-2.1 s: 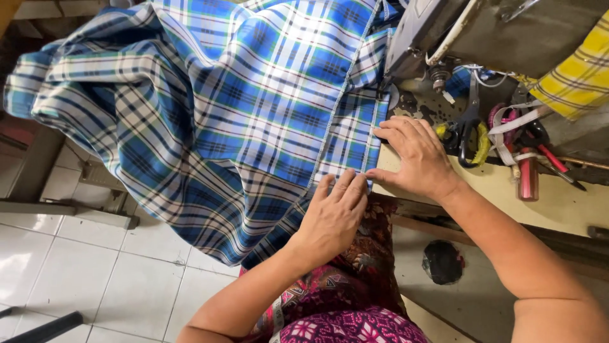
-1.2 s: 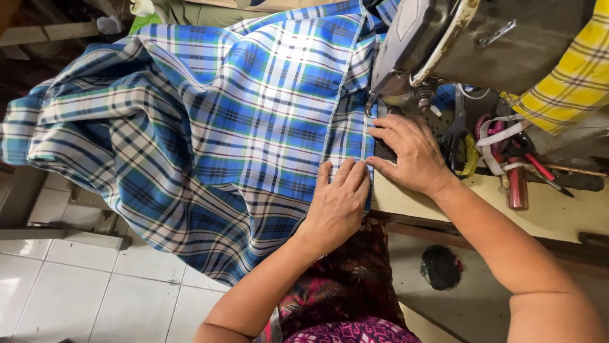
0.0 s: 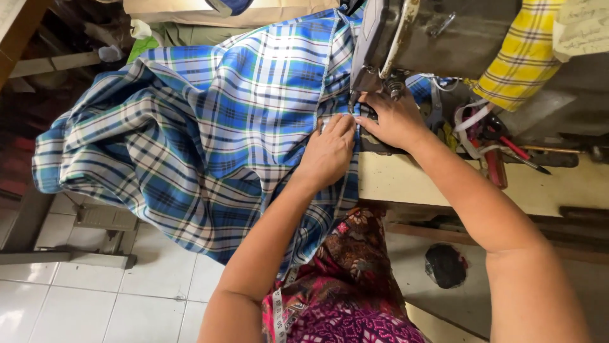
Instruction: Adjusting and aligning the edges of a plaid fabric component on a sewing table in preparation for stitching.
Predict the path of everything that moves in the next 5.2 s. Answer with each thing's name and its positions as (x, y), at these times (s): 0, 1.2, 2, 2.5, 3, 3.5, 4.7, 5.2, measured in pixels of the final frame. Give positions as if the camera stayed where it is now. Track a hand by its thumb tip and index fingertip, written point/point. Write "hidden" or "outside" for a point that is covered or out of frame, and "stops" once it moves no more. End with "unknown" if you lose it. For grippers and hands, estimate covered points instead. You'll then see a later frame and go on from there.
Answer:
blue plaid fabric garment: (217, 133) (210, 159) (203, 163) (203, 163) (203, 163) (199, 150) (202, 129) (195, 135)
left hand: (352, 143)/(354, 123) (312, 196)/(311, 179) (338, 217)/(340, 206) (337, 218)/(338, 198) (336, 217)/(343, 198) (348, 217)/(347, 201) (344, 198)/(344, 177) (341, 178)/(340, 153)
right hand: (357, 119)/(362, 100) (299, 269)/(299, 261) (328, 290)/(354, 295) (348, 172)/(348, 159) (349, 172)/(349, 164) (341, 180)/(344, 142) (343, 163)/(345, 126) (336, 141)/(337, 121)

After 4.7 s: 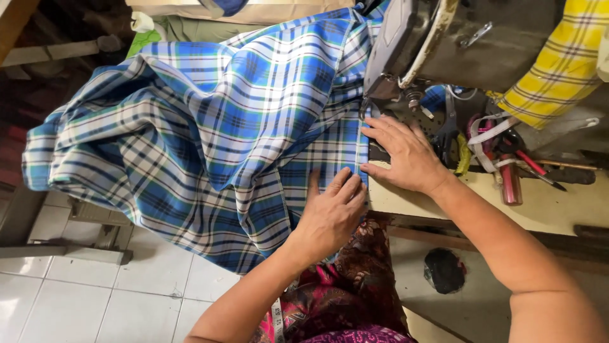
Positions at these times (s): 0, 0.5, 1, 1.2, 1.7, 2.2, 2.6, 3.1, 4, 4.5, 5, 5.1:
blue plaid fabric garment: (211, 138) (204, 145) (209, 148) (208, 146) (207, 165) (213, 160) (199, 167) (186, 169) (183, 151) (186, 145) (182, 141) (180, 146)
left hand: (365, 209)/(365, 187) (359, 186)/(357, 160) (364, 163)/(360, 141) (363, 157)/(361, 135) (343, 120)/(351, 105) (46, 111)/(22, 86) outside (195, 156)/(151, 83) (285, 185)/(267, 153) (312, 143)/(331, 128) (289, 80)/(282, 80) (288, 83)/(293, 78)
right hand: (360, 170)/(362, 130) (353, 147)/(354, 126) (362, 135)/(357, 122) (364, 134)/(359, 126) (366, 140)/(358, 125) (375, 172)/(357, 154) (372, 171)/(355, 152) (371, 171)/(353, 154) (361, 199)/(339, 190) (346, 223)/(335, 206) (348, 223)/(338, 204) (349, 225)/(339, 201)

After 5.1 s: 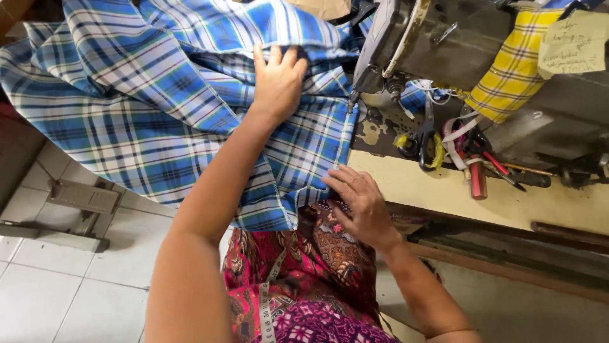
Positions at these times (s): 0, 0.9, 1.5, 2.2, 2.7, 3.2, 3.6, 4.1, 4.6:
blue plaid fabric garment: (190, 107) (192, 112) (190, 115) (188, 102) (188, 95) (185, 89) (183, 85) (180, 82) (178, 92)
left hand: (294, 72)/(299, 69) (329, 184)/(338, 169) (326, 185)/(333, 172) (347, 200)/(342, 178) (349, 192)/(344, 174) (346, 171)/(347, 154) (347, 159)/(346, 137) (353, 145)/(348, 126) (326, 159)/(328, 125)
right hand: (333, 205)/(325, 177) (346, 125)/(351, 119) (340, 137)/(351, 120) (342, 138)/(349, 124) (345, 134)/(349, 122) (343, 131)/(346, 118) (343, 128)/(347, 118) (353, 122)/(347, 114) (351, 128)/(344, 117)

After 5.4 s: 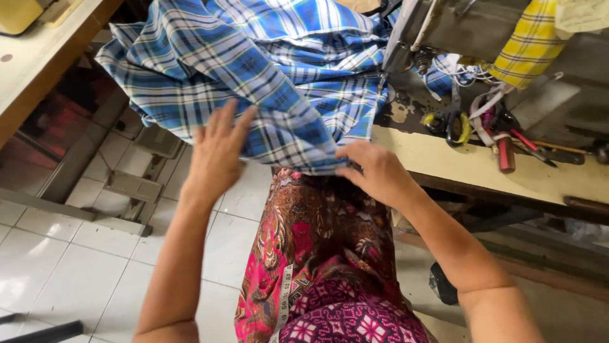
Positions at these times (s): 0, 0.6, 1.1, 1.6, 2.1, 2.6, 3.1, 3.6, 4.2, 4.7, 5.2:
blue plaid fabric garment: (252, 78) (259, 79) (252, 81) (252, 76) (247, 77) (247, 77) (249, 75) (252, 70) (250, 69) (251, 67) (252, 61)
left hand: (239, 164)/(254, 107) (225, 107)/(231, 101) (326, 136)/(325, 115) (372, 164)/(363, 140) (354, 164)/(362, 151) (358, 168)/(364, 149) (361, 167)/(365, 149) (366, 165)/(369, 147) (371, 159)/(374, 140) (380, 144)/(380, 128) (383, 132)/(383, 114)
right hand: (339, 170)/(337, 158) (335, 191)/(336, 197) (339, 197)/(336, 198) (331, 205)/(324, 197) (387, 133)/(382, 131) (374, 107)/(380, 99) (366, 130)/(377, 112) (367, 132)/(376, 109) (370, 125)/(378, 102) (378, 114)/(381, 94) (382, 105)/(381, 99)

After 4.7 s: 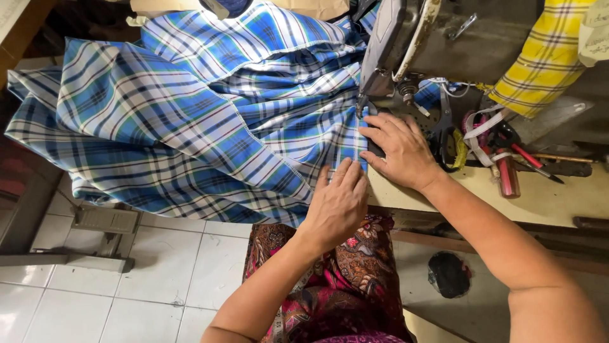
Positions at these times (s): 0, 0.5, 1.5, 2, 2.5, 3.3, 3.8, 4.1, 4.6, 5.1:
blue plaid fabric garment: (198, 119) (198, 111) (202, 118) (199, 127) (211, 152) (221, 161) (218, 156) (221, 151) stops
left hand: (366, 198)/(365, 174) (369, 179)/(366, 155) (371, 179)/(369, 160) (275, 284)/(281, 256) (223, 248)/(222, 231) (209, 263)/(220, 245) (330, 210)/(334, 184) (340, 213)/(341, 183) (360, 229)/(352, 202) (348, 231)/(337, 235)
right hand: (360, 155)/(361, 129) (364, 144)/(362, 136) (368, 145)/(356, 130) (259, 178)/(263, 146) (327, 292)/(318, 297) (295, 282)/(293, 296) (343, 241)/(343, 237) (366, 182)/(357, 183) (360, 188)/(355, 182) (360, 189)/(356, 186)

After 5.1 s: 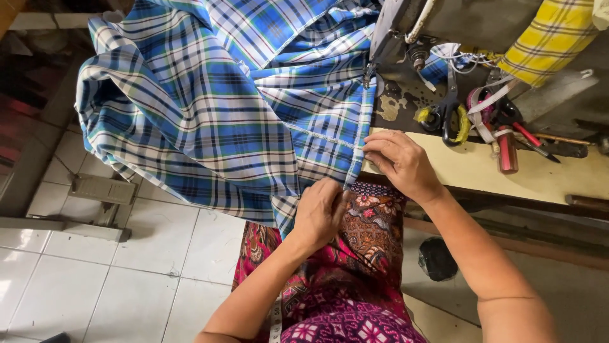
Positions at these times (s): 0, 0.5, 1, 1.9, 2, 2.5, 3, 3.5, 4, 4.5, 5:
blue plaid fabric garment: (230, 110) (231, 113) (230, 112) (228, 99) (226, 98) (224, 98) (227, 93) (229, 86) (229, 83) stops
left hand: (349, 197)/(339, 200) (345, 195)/(337, 200) (336, 201)/(346, 170) (354, 189)/(354, 165) (351, 188)/(353, 165) (352, 184)/(353, 156) (363, 165)/(360, 139) (368, 152)/(363, 125) (369, 141)/(363, 110) (373, 127)/(363, 98) (371, 123)/(362, 95)
right hand: (364, 153)/(361, 149) (359, 156)/(358, 148) (356, 159)/(360, 153) (364, 112)/(364, 107) (362, 112)/(363, 107) (357, 110)/(361, 101) (358, 113)/(362, 95) (363, 107)/(363, 97) (365, 105)/(363, 94) (372, 105)/(364, 87) (372, 107)/(366, 85)

